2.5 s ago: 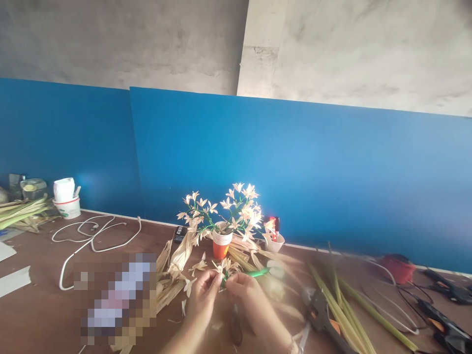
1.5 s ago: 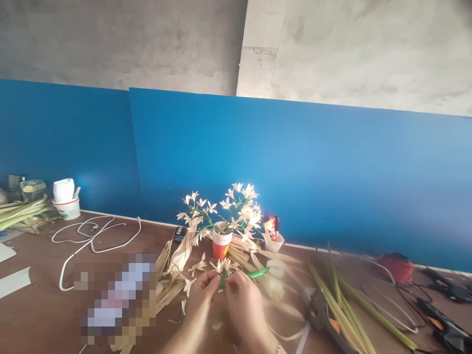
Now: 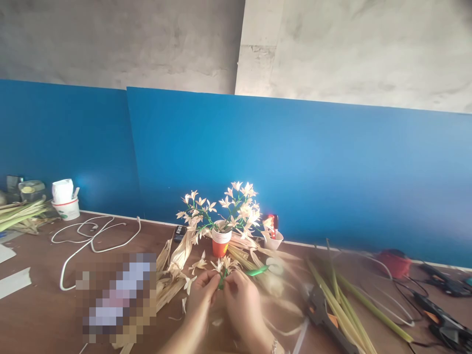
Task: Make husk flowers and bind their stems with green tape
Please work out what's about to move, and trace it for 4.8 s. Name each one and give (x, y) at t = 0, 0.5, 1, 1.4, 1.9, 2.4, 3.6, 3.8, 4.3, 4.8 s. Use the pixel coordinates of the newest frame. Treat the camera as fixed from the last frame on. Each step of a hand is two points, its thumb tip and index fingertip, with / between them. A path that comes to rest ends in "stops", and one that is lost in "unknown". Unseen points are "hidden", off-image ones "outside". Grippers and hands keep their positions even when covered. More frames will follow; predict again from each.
husk flower sprig with green stem: (222, 269) (224, 270) (222, 271) (223, 270) (223, 271) (223, 271) (225, 275) (226, 279) stops
left hand: (222, 274)/(220, 280) (223, 273)/(221, 282) (225, 271)/(224, 284) (226, 273)/(224, 284) (225, 274)/(225, 282) (225, 275)/(222, 281) (225, 283)/(227, 290) (224, 288)/(230, 290) (224, 287)/(227, 291) (222, 288)/(225, 296)
right hand: (230, 283)/(226, 290) (230, 285)/(226, 291) (225, 281)/(223, 290) (226, 283)/(225, 290) (226, 282)/(228, 289) (226, 278)/(227, 285) (228, 269)/(229, 281) (228, 275)/(232, 283) (233, 289)/(226, 280) (232, 285)/(227, 288)

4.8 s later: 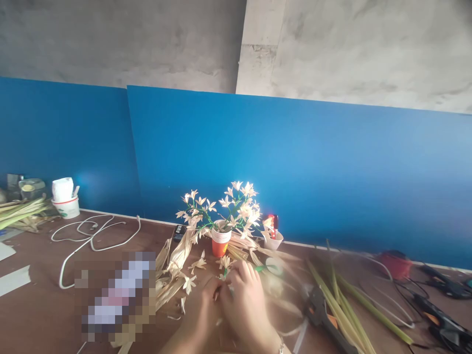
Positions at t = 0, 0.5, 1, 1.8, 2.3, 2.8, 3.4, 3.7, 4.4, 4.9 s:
husk flower sprig with green stem: (223, 279) (219, 269) (222, 271) (223, 268) (222, 272) (230, 268) (232, 267) (230, 270) (223, 269) (225, 278)
green floral tape: (259, 269) (256, 271) (253, 276) (257, 273) (259, 273) (231, 281) (255, 268) (254, 269) (230, 284) (234, 282)
left hand: (221, 288)/(225, 296) (223, 273)/(220, 282) (225, 277)/(224, 288) (224, 273)/(222, 281) (225, 274)/(225, 279) (228, 277)/(226, 288) (225, 278)/(223, 264) (227, 284)/(229, 273) (215, 266)/(216, 266) (224, 272)/(224, 274)
right hand: (232, 285)/(226, 288) (228, 272)/(226, 283) (226, 287)/(227, 297) (226, 280)/(226, 289) (224, 277)/(223, 282) (232, 271)/(234, 283) (233, 268)/(238, 280) (231, 269)/(229, 278) (228, 269)/(236, 291) (232, 280)/(226, 278)

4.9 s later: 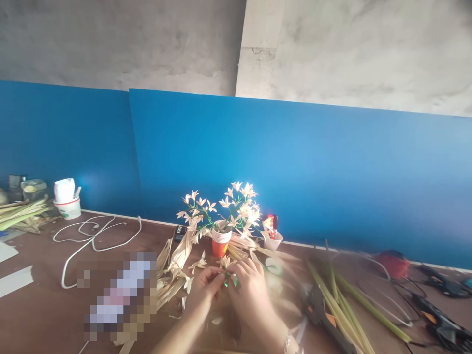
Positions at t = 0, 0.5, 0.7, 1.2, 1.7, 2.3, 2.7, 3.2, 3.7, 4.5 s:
green floral tape: (234, 281) (227, 279) (226, 278) (233, 276) (232, 281) (227, 280) (229, 280) (260, 266) (228, 281) (228, 270)
left hand: (225, 272)/(224, 274) (227, 273)/(226, 275) (226, 274)/(225, 277) (231, 280)/(229, 283) (228, 276)/(223, 282) (226, 272)/(228, 277) (227, 272)/(226, 278) (228, 277)/(228, 281) (226, 271)/(223, 282) (227, 273)/(225, 276)
right hand: (232, 279)/(226, 277) (232, 274)/(227, 275) (232, 276)/(227, 278) (232, 287)/(229, 296) (237, 290)/(228, 279) (235, 275)/(230, 279) (233, 275)/(229, 281) (232, 285)/(227, 292) (234, 282)/(227, 276) (233, 273)/(228, 280)

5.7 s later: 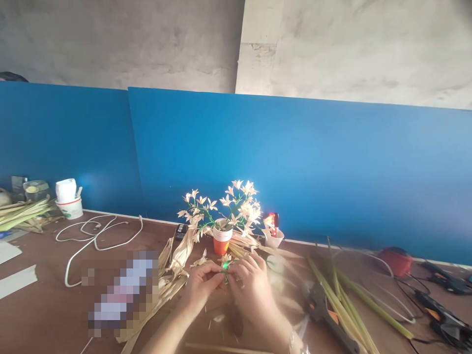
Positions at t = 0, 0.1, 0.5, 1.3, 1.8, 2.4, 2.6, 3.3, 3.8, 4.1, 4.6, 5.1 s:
green floral tape: (226, 266) (227, 266) (234, 275) (227, 288) (256, 263) (226, 288) (226, 283) (231, 278) (227, 284) (228, 283) (228, 279) (259, 267)
left hand: (228, 274)/(227, 275) (228, 274)/(228, 276) (231, 281)/(229, 286) (229, 271)/(227, 279) (230, 278)/(228, 280) (229, 272)/(225, 281) (229, 273)/(226, 278) (231, 276)/(228, 283) (230, 273)/(228, 277) (230, 273)/(226, 279) (229, 272)/(228, 272) (230, 278)/(230, 277)
right hand: (233, 274)/(229, 278) (234, 276)/(229, 280) (234, 288)/(231, 297) (236, 274)/(231, 280) (231, 287)/(229, 291) (235, 282)/(231, 282) (233, 276)/(231, 285) (232, 287)/(232, 293) (236, 276)/(233, 287) (238, 275)/(235, 286) (236, 275)/(233, 287) (229, 288)/(229, 296)

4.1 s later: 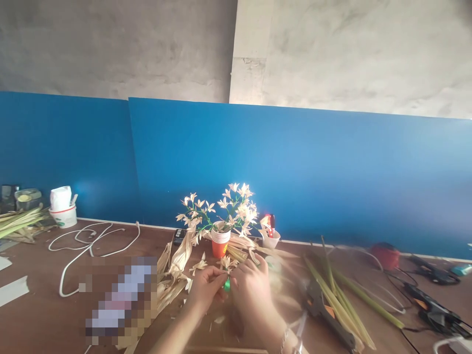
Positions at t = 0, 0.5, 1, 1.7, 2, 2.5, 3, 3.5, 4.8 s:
green floral tape: (227, 284) (227, 280) (257, 266) (225, 281) (230, 276) (229, 278) (225, 283) (227, 270) (225, 281)
right hand: (237, 276)/(234, 287) (235, 275)/(233, 287) (229, 287)/(229, 295) (231, 273)/(229, 283) (224, 285)/(227, 292) (231, 284)/(227, 281) (232, 276)/(229, 284) (231, 279)/(226, 287) (233, 277)/(230, 284)

